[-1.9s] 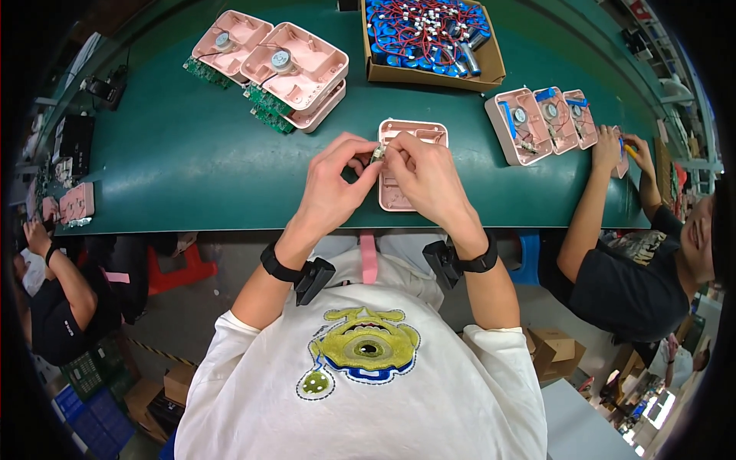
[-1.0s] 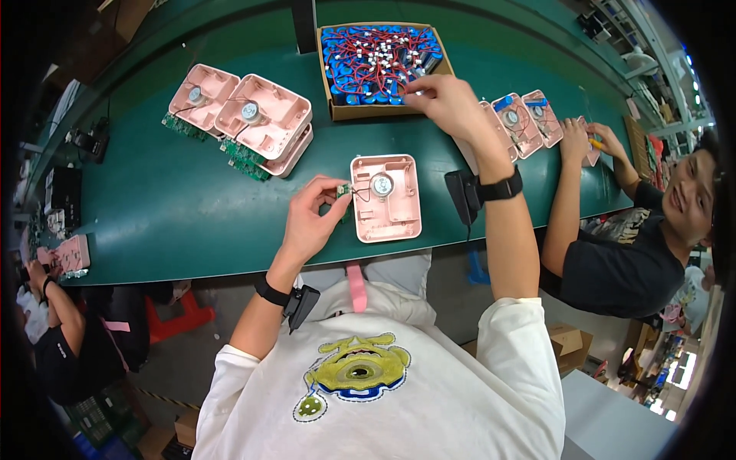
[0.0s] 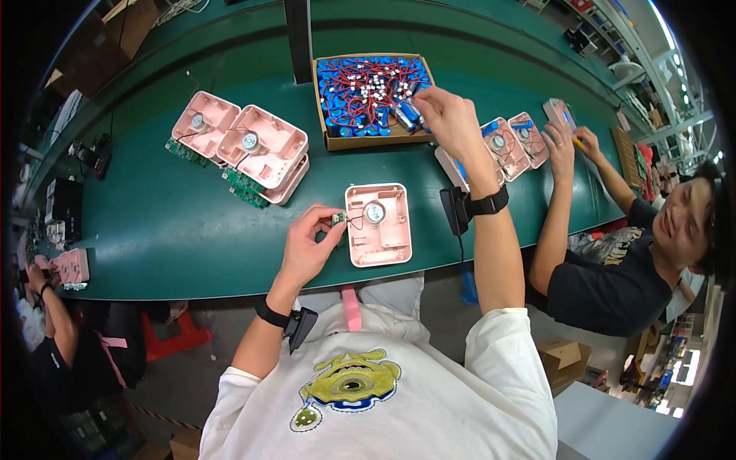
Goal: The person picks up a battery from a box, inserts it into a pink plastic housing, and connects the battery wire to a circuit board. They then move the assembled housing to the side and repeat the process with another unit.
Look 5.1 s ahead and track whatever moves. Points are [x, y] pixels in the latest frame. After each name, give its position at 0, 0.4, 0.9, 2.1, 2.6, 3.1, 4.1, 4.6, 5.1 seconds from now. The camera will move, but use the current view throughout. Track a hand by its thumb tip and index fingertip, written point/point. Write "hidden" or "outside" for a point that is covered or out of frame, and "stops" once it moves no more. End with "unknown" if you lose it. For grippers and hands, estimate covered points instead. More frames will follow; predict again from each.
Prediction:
pink plastic housing with speaker: [378, 224] [378, 224] [378, 224] [378, 224] [378, 224] [378, 224] [372, 228] [373, 208] [440, 174]
blue battery with wire: [407, 115] [413, 114] [384, 186] hidden [362, 201] [363, 202] [370, 201] [379, 201] [441, 159]
green circuit board: [339, 217] [337, 220] [339, 212] [344, 215] [352, 213] [357, 211] [341, 215] hidden hidden
left hand: [342, 227]/[343, 214] [341, 229]/[341, 215] [343, 222]/[342, 210] [345, 221]/[346, 208] [350, 221]/[353, 204] [353, 217]/[354, 205] [344, 218]/[342, 205] [374, 251]/[373, 243] [278, 223]/[280, 213]
right hand: [416, 104]/[418, 103] [434, 93]/[422, 93] [394, 155]/[385, 154] [359, 220]/[359, 216] [364, 222]/[361, 211] [369, 215]/[366, 210] [370, 252]/[385, 199] [373, 255]/[400, 203] [440, 206]/[456, 169]

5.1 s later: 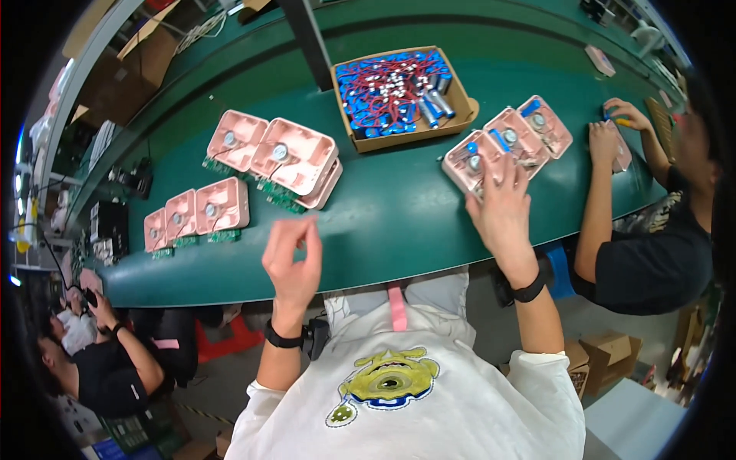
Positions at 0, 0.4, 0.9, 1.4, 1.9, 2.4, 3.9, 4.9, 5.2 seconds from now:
pink plastic housing with speaker: [474, 164] [501, 141] [509, 147] stops
pink plastic housing with speaker: [293, 155] [290, 154] [363, 199] [426, 226] stops
blue battery with wire: [471, 148] [504, 119] [506, 125] stops
green circuit board: [277, 192] [296, 205] [321, 222] [389, 222] [386, 214] [386, 217] [401, 216] [411, 213] [410, 209]
left hand: [314, 226]/[315, 216] [311, 196]/[304, 180] [354, 255]/[358, 245] [394, 268]/[406, 260] [390, 220]/[384, 203] [394, 216]/[387, 208] [401, 225]/[398, 213] [418, 216]/[409, 207] [418, 214]/[408, 206]
right hand: [476, 196]/[488, 157] [504, 172]/[523, 132] [440, 201]/[438, 179] [434, 203]/[440, 198] [452, 181]/[439, 179] [454, 182]/[440, 185] [411, 215]/[409, 208] [467, 88]/[465, 85] [483, 66]/[474, 56]

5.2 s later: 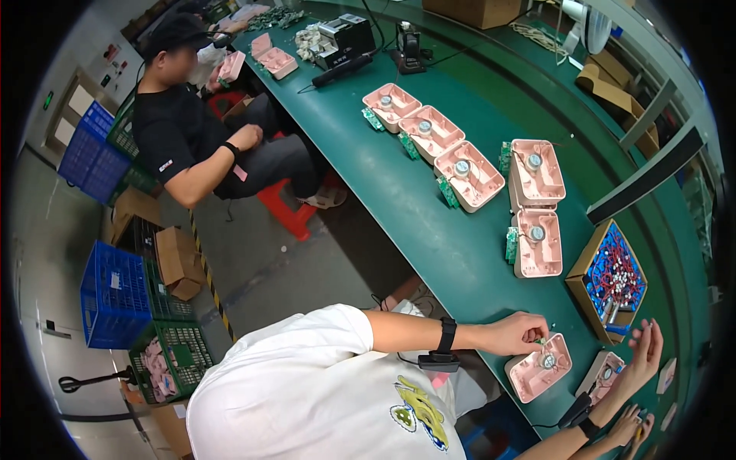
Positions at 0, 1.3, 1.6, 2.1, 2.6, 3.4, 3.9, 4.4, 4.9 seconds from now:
pink plastic housing with speaker: [539, 367] [539, 367] [539, 367] [539, 367] [539, 367] [539, 367] [543, 368] [546, 358] [564, 363]
blue battery with wire: [619, 330] [579, 350] [571, 351] [566, 359] [566, 352] [565, 351] [565, 354] [563, 346] [579, 351]
left hand: [539, 349]/[541, 338] [531, 337]/[536, 329] [532, 336]/[536, 327] [534, 338]/[538, 329] [538, 342]/[543, 334] [539, 345]/[549, 341] [534, 348]/[536, 341] [521, 369]/[514, 362] [517, 322]/[503, 323]
right hand: [650, 330]/[652, 319] [600, 354]/[599, 349] [595, 358]/[593, 352] [588, 356]/[587, 352] [545, 354]/[550, 356] [544, 355]/[550, 354] [523, 378]/[571, 370] [509, 367]/[565, 374] [532, 372]/[573, 376]

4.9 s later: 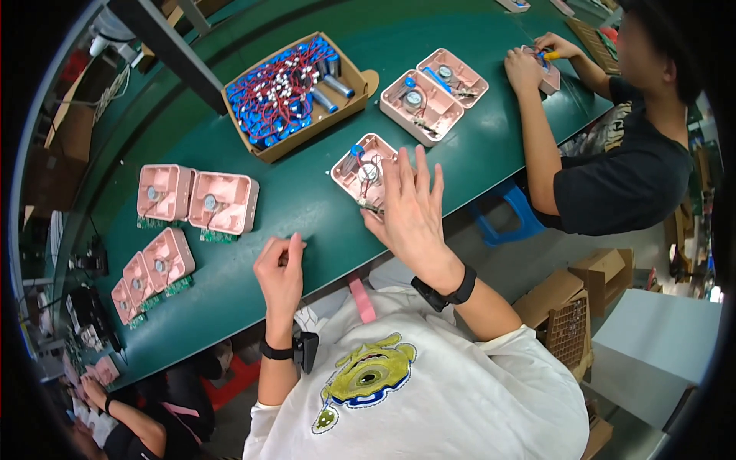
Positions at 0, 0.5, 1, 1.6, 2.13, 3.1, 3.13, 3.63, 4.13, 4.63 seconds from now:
pink plastic housing with speaker: [368, 172] [401, 126] stops
pink plastic housing with speaker: [223, 202] [223, 202] [253, 213] [332, 233] stops
blue battery with wire: [354, 153] [390, 106] [390, 94] stops
green circuit board: [217, 236] [217, 235] [237, 237] [310, 221] [313, 211] stops
left hand: [300, 236]/[302, 249] [237, 236]/[232, 233] [275, 253]/[271, 248] [310, 228]/[301, 209] [321, 216]/[315, 205] stops
right hand: [374, 212]/[392, 159] [405, 157]/[424, 107] [346, 208]/[338, 187] [334, 200]/[333, 194] [347, 178]/[337, 183] [340, 218]/[337, 216] [340, 219]/[337, 216] [351, 222]/[341, 231] [342, 216]/[328, 221] [339, 219]/[334, 219]

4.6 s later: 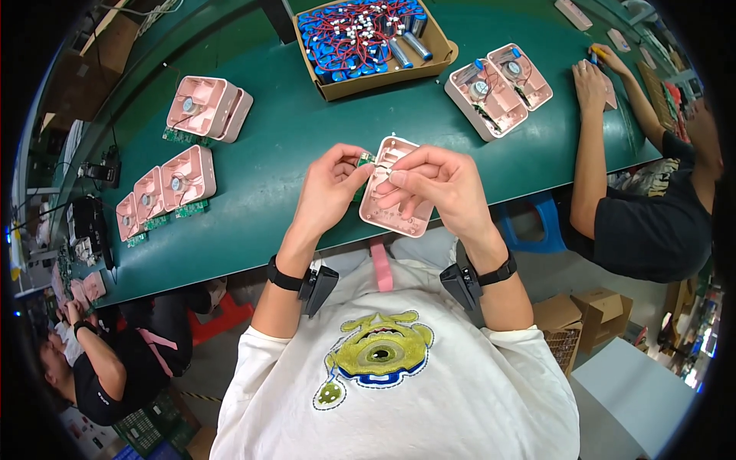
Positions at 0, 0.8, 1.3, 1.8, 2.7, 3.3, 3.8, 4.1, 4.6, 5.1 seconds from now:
blue battery with wire: hidden hidden hidden hidden [397, 56] [415, 115] [396, 145] [402, 147] hidden hidden
green circuit board: [366, 160] [368, 162] [372, 166] [368, 167] [364, 169] [365, 163] [369, 166] [369, 165] [373, 165] [378, 169]
right hand: [398, 173]/[390, 171] [398, 165]/[400, 164] [392, 163]/[392, 164] [389, 163]/[392, 157] [415, 22]/[402, 19] [443, 73]/[431, 65] [420, 101]/[413, 98] [410, 113]/[405, 116] [392, 162]/[392, 157] [392, 164]/[392, 162]

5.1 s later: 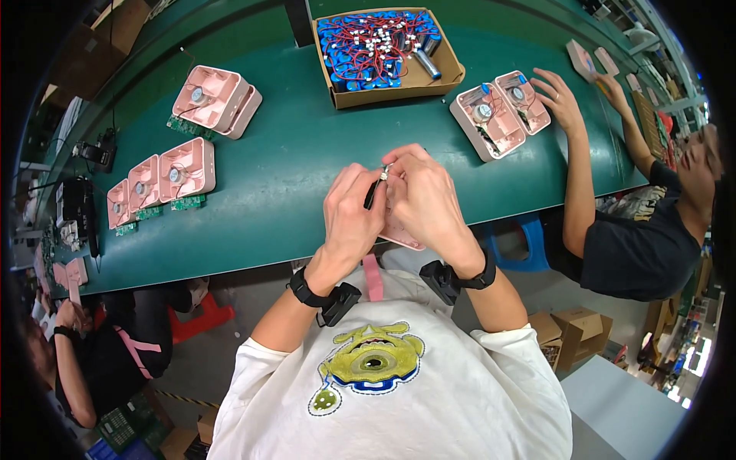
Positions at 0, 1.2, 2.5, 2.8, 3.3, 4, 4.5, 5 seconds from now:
pink plastic housing with speaker: [399, 213] [439, 171] [494, 113] stops
pink plastic housing with speaker: [208, 97] [208, 97] [197, 100] [339, 178] [394, 199] [387, 197] stops
blue battery with wire: hidden [409, 160] [472, 96] stops
green circuit board: [379, 179] hidden [506, 123] stops
green circuit board: [190, 128] [190, 128] hidden hidden hidden [350, 168] [356, 178] [362, 180]
left hand: [379, 183]/[377, 172] [381, 199]/[383, 196] [170, 92]/[166, 94] [314, 138]/[310, 131] [384, 160]/[379, 157] [344, 176]/[343, 162] [358, 189]/[354, 171] [359, 190]/[363, 172]
right hand: [394, 176]/[393, 174] [421, 207]/[447, 159] [427, 161]/[434, 141] [387, 168]/[386, 146] [425, 165]/[415, 150] [421, 157]/[406, 146] [389, 180]/[392, 177] [380, 181]/[383, 177]

